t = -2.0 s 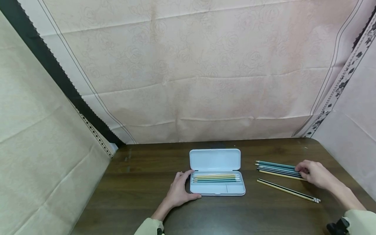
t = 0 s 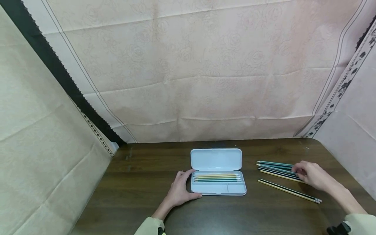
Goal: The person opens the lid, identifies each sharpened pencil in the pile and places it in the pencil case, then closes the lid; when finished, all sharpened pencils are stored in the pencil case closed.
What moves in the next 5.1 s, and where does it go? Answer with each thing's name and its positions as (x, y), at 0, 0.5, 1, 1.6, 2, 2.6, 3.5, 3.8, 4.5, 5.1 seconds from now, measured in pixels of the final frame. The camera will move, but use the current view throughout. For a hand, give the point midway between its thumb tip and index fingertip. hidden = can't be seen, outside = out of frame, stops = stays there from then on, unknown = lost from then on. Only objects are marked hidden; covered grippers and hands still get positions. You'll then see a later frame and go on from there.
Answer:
teal sharpened pencil: (281, 169) (276, 171) (267, 171) (259, 172) (250, 175) (231, 176) (220, 179) stops
right hand: (294, 174) (288, 175) (279, 174) (268, 175) (257, 177) (243, 178) (231, 180) (231, 181) (270, 169) (289, 168)

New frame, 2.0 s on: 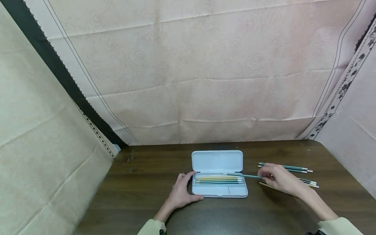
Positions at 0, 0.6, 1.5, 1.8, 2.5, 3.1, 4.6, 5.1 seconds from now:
teal sharpened pencil: (251, 176) (232, 178) (222, 181) stops
right hand: (259, 178) (244, 180) (233, 182) (232, 182) (272, 170) (290, 170) (295, 173) (295, 174)

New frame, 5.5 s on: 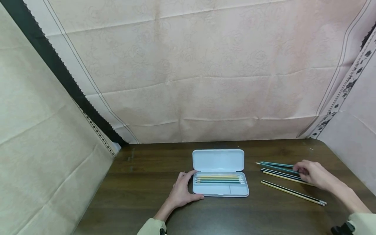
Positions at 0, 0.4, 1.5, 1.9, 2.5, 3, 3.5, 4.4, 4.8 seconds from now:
teal sharpened pencil: (280, 168) (279, 173) (268, 177) (261, 178) (243, 178) (231, 178) (221, 179) stops
right hand: (296, 174) (294, 177) (282, 180) (272, 180) (252, 180) (242, 180) (236, 181) (265, 167) (287, 162)

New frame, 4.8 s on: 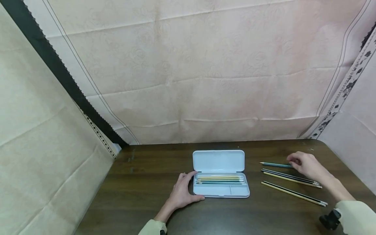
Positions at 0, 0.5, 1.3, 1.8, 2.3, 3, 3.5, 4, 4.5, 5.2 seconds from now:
teal sharpened pencil: (285, 165) (285, 165) (285, 165) (284, 164) (284, 165) (281, 167) (275, 169) (269, 172) (261, 173) (252, 176)
right hand: (288, 163) (294, 164) (295, 166) (295, 166) (295, 167) (292, 169) (286, 171) (279, 173) (272, 176) (259, 178)

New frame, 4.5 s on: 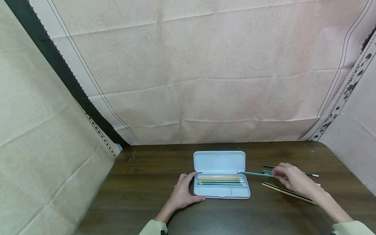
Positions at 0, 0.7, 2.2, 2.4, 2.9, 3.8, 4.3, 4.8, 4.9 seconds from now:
teal sharpened pencil: (262, 174) (252, 177) (223, 180) stops
right hand: (273, 177) (260, 179) (235, 181) (234, 181) (230, 182) (234, 177) (243, 159) (244, 153) (243, 153)

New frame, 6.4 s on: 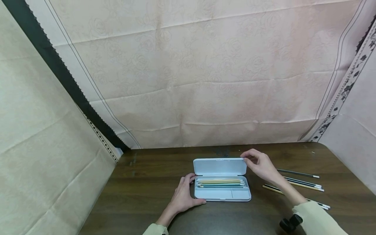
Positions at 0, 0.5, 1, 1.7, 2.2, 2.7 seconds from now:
light blue pencil case with hinged lid: (222, 178) (221, 180) (221, 182) (222, 185) stops
left hand: (200, 187) (200, 186) (200, 186) (196, 171) (200, 181) (201, 190)
right hand: (242, 159) (242, 165) (241, 170) (242, 176) (243, 182) (244, 190)

